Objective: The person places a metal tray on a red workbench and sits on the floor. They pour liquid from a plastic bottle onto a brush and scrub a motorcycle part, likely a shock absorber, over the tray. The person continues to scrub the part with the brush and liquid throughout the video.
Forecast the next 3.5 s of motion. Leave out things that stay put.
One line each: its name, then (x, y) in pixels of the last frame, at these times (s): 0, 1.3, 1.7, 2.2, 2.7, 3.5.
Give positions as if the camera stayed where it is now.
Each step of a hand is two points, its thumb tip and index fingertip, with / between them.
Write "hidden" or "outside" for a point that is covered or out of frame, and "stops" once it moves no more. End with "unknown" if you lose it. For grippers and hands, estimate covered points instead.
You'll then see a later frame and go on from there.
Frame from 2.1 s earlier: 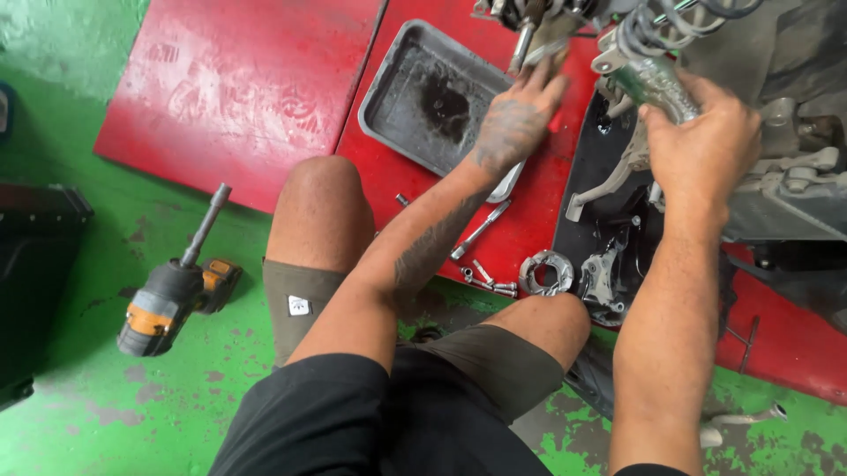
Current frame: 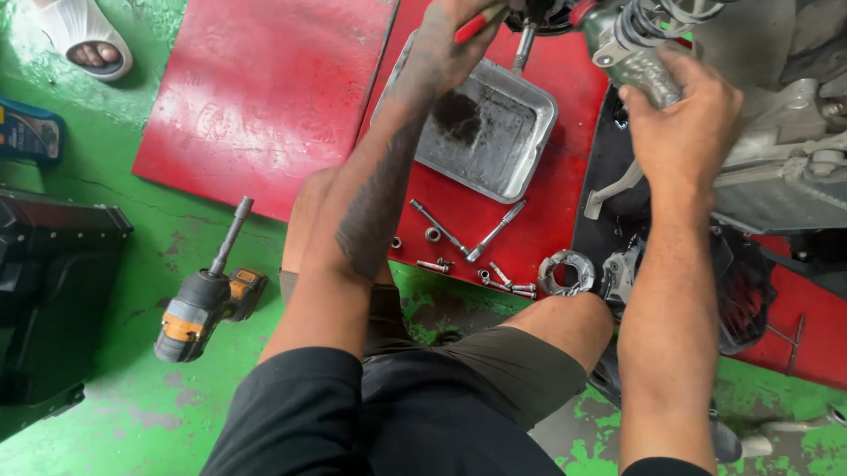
clear plastic bottle with red cap: (635, 63) (580, 78) (547, 92) (530, 67) (530, 72) (562, 76)
paintbrush with red-tipped handle: (487, 17) (468, 39) (494, 36) (479, 24) (502, 28) outside
left hand: (500, 14)/(521, 6) (476, 42)/(486, 25) (493, 32)/(509, 19) (478, 38)/(497, 24) (492, 46)/(509, 14) (518, 30)/(521, 10)
right hand: (623, 90)/(656, 50) (578, 102)/(599, 74) (563, 97)/(539, 97) (549, 61)/(502, 70) (548, 69)/(508, 68) (577, 86)/(534, 89)

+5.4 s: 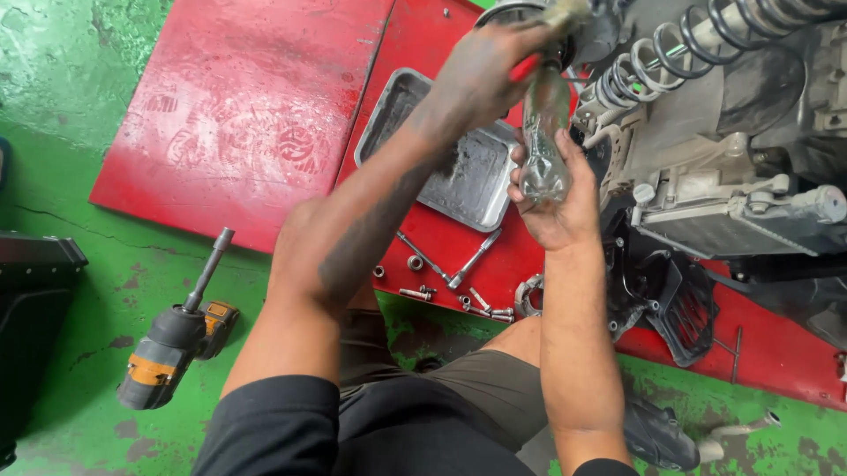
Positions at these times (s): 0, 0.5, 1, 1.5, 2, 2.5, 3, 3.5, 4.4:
clear plastic bottle with red cap: (545, 132) (552, 134) (536, 125) (540, 123) (541, 158) (535, 120) (525, 134) (534, 129) (539, 143)
paintbrush with red-tipped handle: (545, 40) (537, 45) (528, 51) (520, 56) (516, 38) (467, 57) (482, 60) (469, 57) (559, 33)
right hand: (560, 133)/(525, 132) (576, 132)/(524, 134) (551, 130)/(515, 126) (550, 130)/(527, 122) (551, 155)/(526, 147) (553, 121)/(517, 117) (534, 131)/(514, 133) (548, 128)/(519, 124) (548, 146)/(526, 142)

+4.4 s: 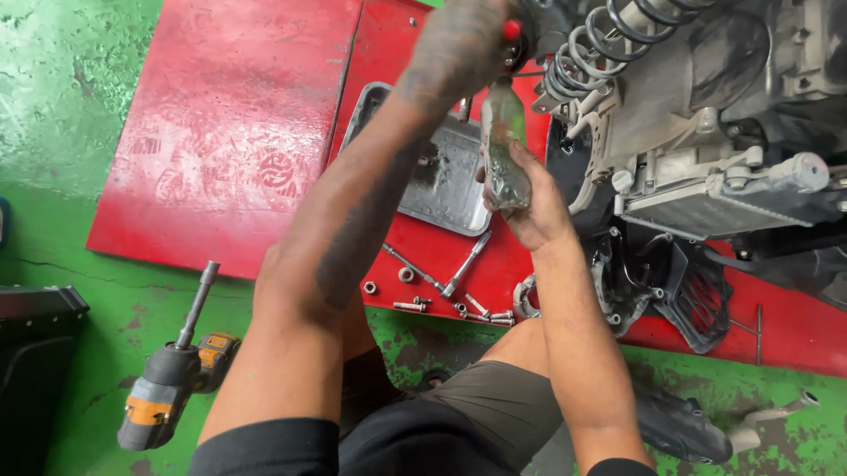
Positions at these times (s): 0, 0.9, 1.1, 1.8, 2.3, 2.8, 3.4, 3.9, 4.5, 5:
clear plastic bottle with red cap: (504, 143) (486, 138) (486, 133) (477, 135) (476, 133) (475, 132) (475, 134) (476, 136) (483, 135) (492, 128)
paintbrush with red-tipped handle: (512, 29) (399, 65) (424, 66) (422, 67) (422, 65) (426, 69) (444, 75) (444, 66) stops
left hand: (498, 41)/(509, 43) (405, 72)/(411, 68) (414, 78)/(426, 69) (420, 80)/(428, 70) (420, 83)/(428, 77) (424, 97)/(432, 84) (440, 95)/(453, 76) (430, 93)/(449, 74) (434, 90)/(445, 73) (450, 88)/(453, 75)
right hand: (512, 144)/(493, 143) (497, 136)/(472, 138) (496, 134)/(472, 132) (490, 132)/(461, 141) (487, 132)/(466, 140) (484, 126)/(464, 132) (492, 119)/(457, 125) (484, 130)/(454, 136) (500, 124)/(464, 127) (497, 118)/(464, 136)

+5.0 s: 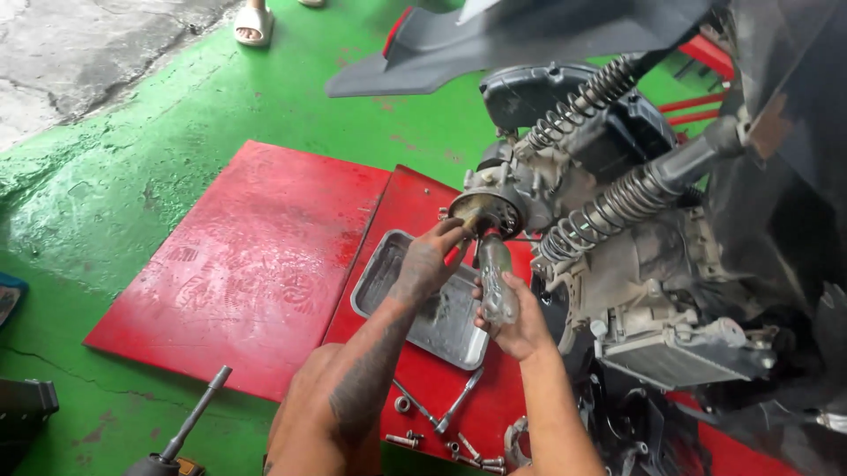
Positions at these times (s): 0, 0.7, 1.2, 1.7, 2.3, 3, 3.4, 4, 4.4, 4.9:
clear plastic bottle with red cap: (498, 278) (495, 280) (489, 281) (498, 281) (497, 277) (501, 274) (499, 273) (498, 269) (498, 282) (510, 296)
paintbrush with red-tipped handle: (463, 230) (467, 233) (451, 236) (457, 231) (441, 225) (478, 227) (460, 227) (457, 231) (449, 222) (477, 230)
left hand: (467, 245)/(470, 236) (461, 249)/(474, 238) (452, 252)/(459, 239) (456, 247)/(467, 237) (438, 242)/(447, 234) (460, 248)/(476, 238) (459, 243)/(470, 234) (456, 244)/(468, 232) (448, 240)/(462, 225) (466, 234)/(481, 226)
right hand: (503, 270)/(474, 281) (506, 264)/(475, 282) (497, 268)/(469, 285) (504, 271)/(478, 285) (502, 270)/(477, 284) (505, 268)/(487, 271) (503, 269)/(485, 274) (505, 261)/(484, 268) (503, 277)/(486, 279) (510, 292)/(500, 298)

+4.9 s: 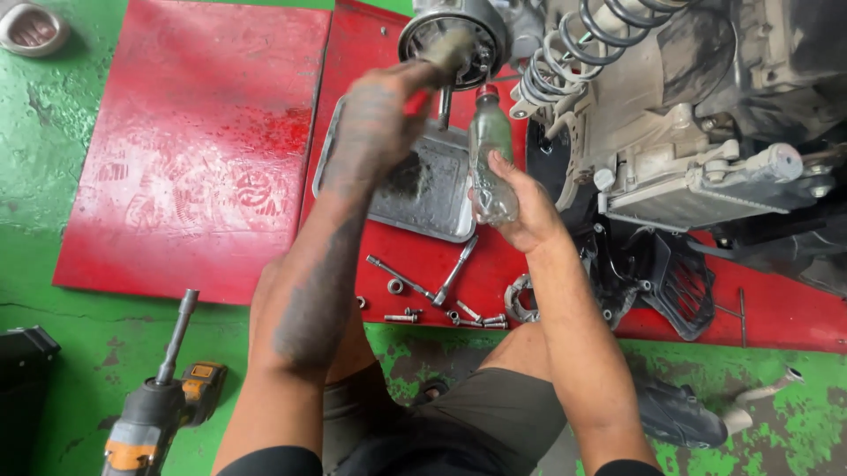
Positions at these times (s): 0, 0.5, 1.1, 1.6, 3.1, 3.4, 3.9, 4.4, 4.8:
clear plastic bottle with red cap: (491, 156) (488, 156) (488, 146) (485, 133) (514, 167) (512, 164) (526, 162) (503, 163) (488, 168)
paintbrush with red-tipped handle: (435, 69) (471, 36) (446, 43) (428, 34) (468, 109) (456, 112) (467, 104) (416, 112) (423, 108)
left hand: (422, 79)/(441, 62) (464, 44)/(473, 38) (445, 81)/(471, 64) (441, 73)/(446, 63) (463, 142)/(475, 123) (457, 142)/(470, 126) (462, 138)/(476, 122) (428, 127)/(429, 112) (430, 118)/(430, 107)
right hand: (490, 152)/(480, 161) (488, 155)/(479, 165) (491, 137)/(473, 146) (478, 134)/(466, 138) (500, 175)/(502, 178) (496, 170)/(501, 173) (506, 172)/(515, 173) (485, 171)/(495, 169) (466, 187)/(483, 179)

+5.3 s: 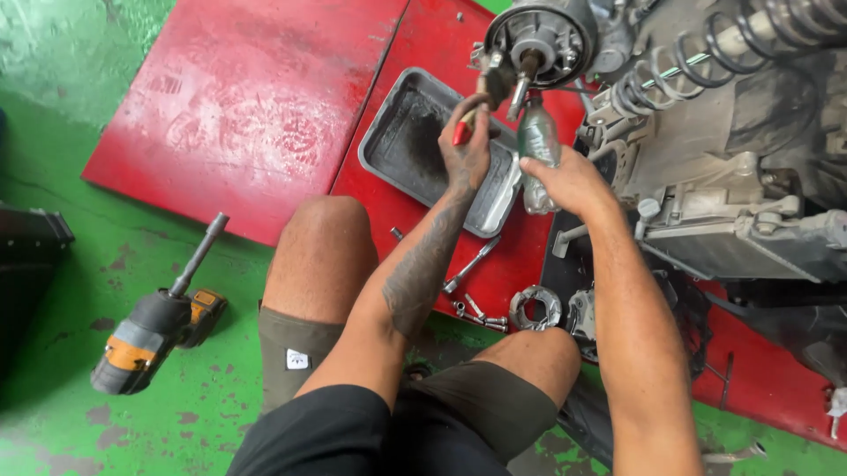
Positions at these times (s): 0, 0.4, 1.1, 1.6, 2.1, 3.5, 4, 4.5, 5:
clear plastic bottle with red cap: (537, 151) (542, 159) (548, 150) (562, 152) (588, 158) (541, 134) (536, 124) (544, 131) (541, 145)
paintbrush with red-tipped handle: (483, 98) (484, 110) (499, 100) (503, 105) (539, 119) (500, 55) (498, 53) (525, 43) (565, 50)
left hand: (486, 108)/(487, 96) (496, 122)/(496, 110) (510, 113)/(515, 104) (512, 120)/(518, 107) (534, 151)/(555, 134) (498, 78)/(511, 65) (497, 77)/(508, 66) (522, 63)/(541, 47) (570, 55)/(562, 47)
right hand: (514, 166)/(534, 172) (521, 165)/(543, 176) (534, 154)/(547, 163) (548, 157)/(560, 169) (565, 173)/(588, 181) (545, 128)/(526, 126) (538, 118)/(525, 122) (548, 127)/(529, 134) (547, 144)/(531, 145)

